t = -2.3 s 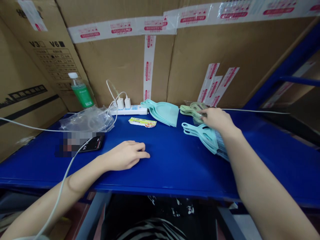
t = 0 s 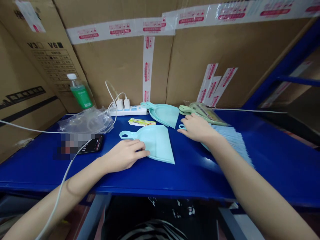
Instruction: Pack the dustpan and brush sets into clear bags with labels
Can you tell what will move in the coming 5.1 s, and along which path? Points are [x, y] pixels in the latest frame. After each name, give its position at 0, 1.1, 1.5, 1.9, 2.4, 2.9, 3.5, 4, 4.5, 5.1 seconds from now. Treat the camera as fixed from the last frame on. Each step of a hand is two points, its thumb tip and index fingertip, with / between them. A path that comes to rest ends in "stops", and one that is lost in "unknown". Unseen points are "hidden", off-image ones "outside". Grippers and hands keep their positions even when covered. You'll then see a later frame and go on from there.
light blue dustpan: [155, 143] [165, 157] [164, 156] [161, 155] [161, 153] [160, 154] [160, 154] [162, 153] [165, 156] [165, 156]
light blue hand brush: [216, 135] [171, 140] [171, 149] [165, 147] [158, 148] [156, 149] [156, 148] [157, 149] [158, 151] [157, 152]
light blue hand brush: hidden [196, 143] [196, 143] [195, 146] [192, 143] [204, 136] [214, 140] [211, 143] [204, 138] [204, 138]
left hand: [138, 152]/[147, 154] [145, 160]/[155, 166] [145, 151]/[148, 146] [140, 144]/[141, 143] [129, 141]/[139, 139] [125, 141]/[140, 137] [126, 142]/[142, 138] [140, 139]/[138, 141] [143, 141]/[143, 145] [143, 142]/[144, 146]
right hand: [178, 128]/[180, 127] [145, 150]/[140, 146] [169, 129]/[165, 126] [190, 131]/[183, 131] [191, 130]/[186, 133] [202, 121]/[190, 126] [210, 129]/[202, 136] [197, 128]/[192, 135] [147, 163]/[142, 139] [146, 162]/[141, 140]

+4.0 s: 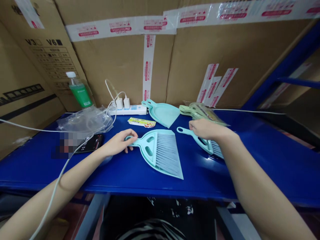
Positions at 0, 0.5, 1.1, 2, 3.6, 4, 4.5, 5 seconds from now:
light blue dustpan: [161, 153] [164, 156] [164, 156] [163, 156] [157, 158] stops
light blue hand brush: [157, 149] [158, 151] [157, 152] [157, 152] [153, 154] stops
light blue hand brush: [210, 143] [203, 138] stops
yellow printed label card: [142, 122] [142, 122] [142, 122] [142, 122] hidden [141, 123] [142, 124] [161, 151]
left hand: [139, 138]/[137, 141] [142, 141]/[142, 144] [143, 141]/[144, 145] [142, 143]/[144, 144] [134, 148]/[136, 151] stops
right hand: [197, 128]/[192, 135] [146, 163]/[141, 139] stops

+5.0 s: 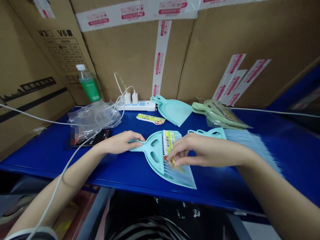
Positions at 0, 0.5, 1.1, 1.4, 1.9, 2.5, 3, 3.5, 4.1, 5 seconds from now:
yellow printed label card: [173, 151] [174, 157] [176, 159] stops
right hand: [172, 161]/[170, 163] [171, 165]/[164, 141] [172, 169]/[164, 141] [175, 164]/[167, 139] [175, 164]/[165, 137] [173, 168]/[165, 136] [170, 174]/[163, 138] [172, 144]/[166, 131] [179, 132]/[168, 134] [182, 133]/[173, 137]

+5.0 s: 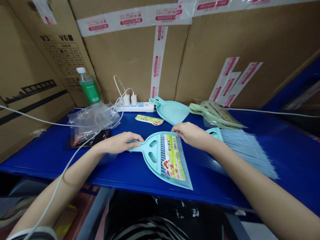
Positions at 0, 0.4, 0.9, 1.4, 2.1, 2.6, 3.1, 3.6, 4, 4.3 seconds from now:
light blue dustpan: [165, 157] [165, 158] [165, 158] [165, 158] [175, 154] [177, 147] [179, 148] [182, 150] [178, 152] [174, 153]
light blue hand brush: [161, 154] [161, 155] [161, 155] [160, 155] [170, 150] [173, 142] [173, 143] [175, 146] [172, 147] [168, 148]
yellow printed label card: [174, 158] [174, 159] [174, 159] [174, 159] [186, 155] [186, 147] [188, 148] [190, 150] [185, 151] [182, 153]
clear plastic bag: hidden hidden [94, 119] [96, 122] [113, 126] [121, 135] [129, 145] [131, 143] [133, 140] [136, 141]
left hand: [141, 145]/[144, 148] [141, 140]/[143, 144] [111, 123]/[114, 121] [115, 127]/[118, 128] [131, 145]/[131, 149] [142, 163]/[139, 167] [143, 148]/[139, 152] [134, 145]/[131, 150] [142, 141]/[137, 147] [147, 142]/[143, 148]
right hand: [180, 134]/[171, 137] [178, 133]/[170, 135] [168, 131]/[166, 137] [165, 131]/[160, 135] [174, 126]/[173, 133] [180, 121]/[179, 128] [181, 121]/[182, 127] [181, 124]/[182, 131] [179, 124]/[181, 131] [177, 125]/[179, 132]

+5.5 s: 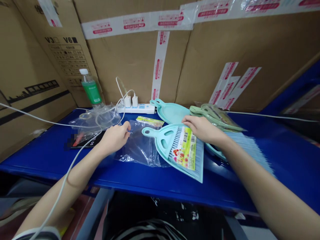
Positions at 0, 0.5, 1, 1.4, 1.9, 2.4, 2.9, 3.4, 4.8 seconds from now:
light blue dustpan: [179, 149] [179, 150] [171, 155] [173, 153] [168, 157] [164, 159] [163, 154] [161, 154] [156, 141]
light blue hand brush: [174, 144] [173, 145] [165, 149] [167, 147] [162, 151] [158, 151] [157, 147] [155, 148] [154, 139]
yellow printed label card: [186, 149] [184, 149] [175, 154] [178, 153] [171, 156] [167, 158] [167, 152] [167, 153] [167, 137]
clear plastic bag: [140, 144] [140, 146] [140, 149] [140, 150] [138, 152] [137, 153] [136, 151] [136, 150] [141, 145]
left hand: [126, 133]/[128, 131] [126, 134]/[131, 133] [130, 134]/[133, 133] [127, 135]/[131, 132] [134, 136]/[132, 131] [135, 136]/[132, 130] [134, 134]/[131, 129] [133, 134]/[131, 129] [133, 130]/[129, 127]
right hand: [184, 122]/[182, 128] [183, 124]/[181, 130] [176, 128]/[173, 133] [177, 126]/[174, 131] [172, 129]/[171, 134] [169, 126]/[165, 134] [174, 121]/[162, 131] [174, 120]/[162, 134] [165, 140]/[163, 133]

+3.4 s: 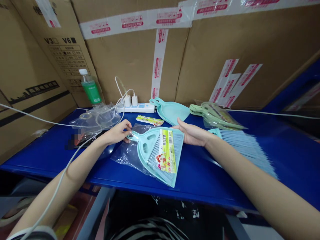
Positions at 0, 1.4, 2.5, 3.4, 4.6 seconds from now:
light blue dustpan: [161, 153] [156, 141] [156, 143] [157, 143] [161, 139]
light blue hand brush: [155, 147] [154, 138] [154, 141] [154, 140] [155, 135]
yellow printed label card: [166, 151] [167, 136] [168, 140] [165, 141] [168, 135]
clear plastic bag: [136, 149] [141, 145] [140, 145] [140, 145] [137, 143]
right hand: [173, 119]/[161, 133] [164, 139]/[162, 132] [165, 146]/[163, 131] [160, 147]/[161, 134] [167, 131]/[160, 126]

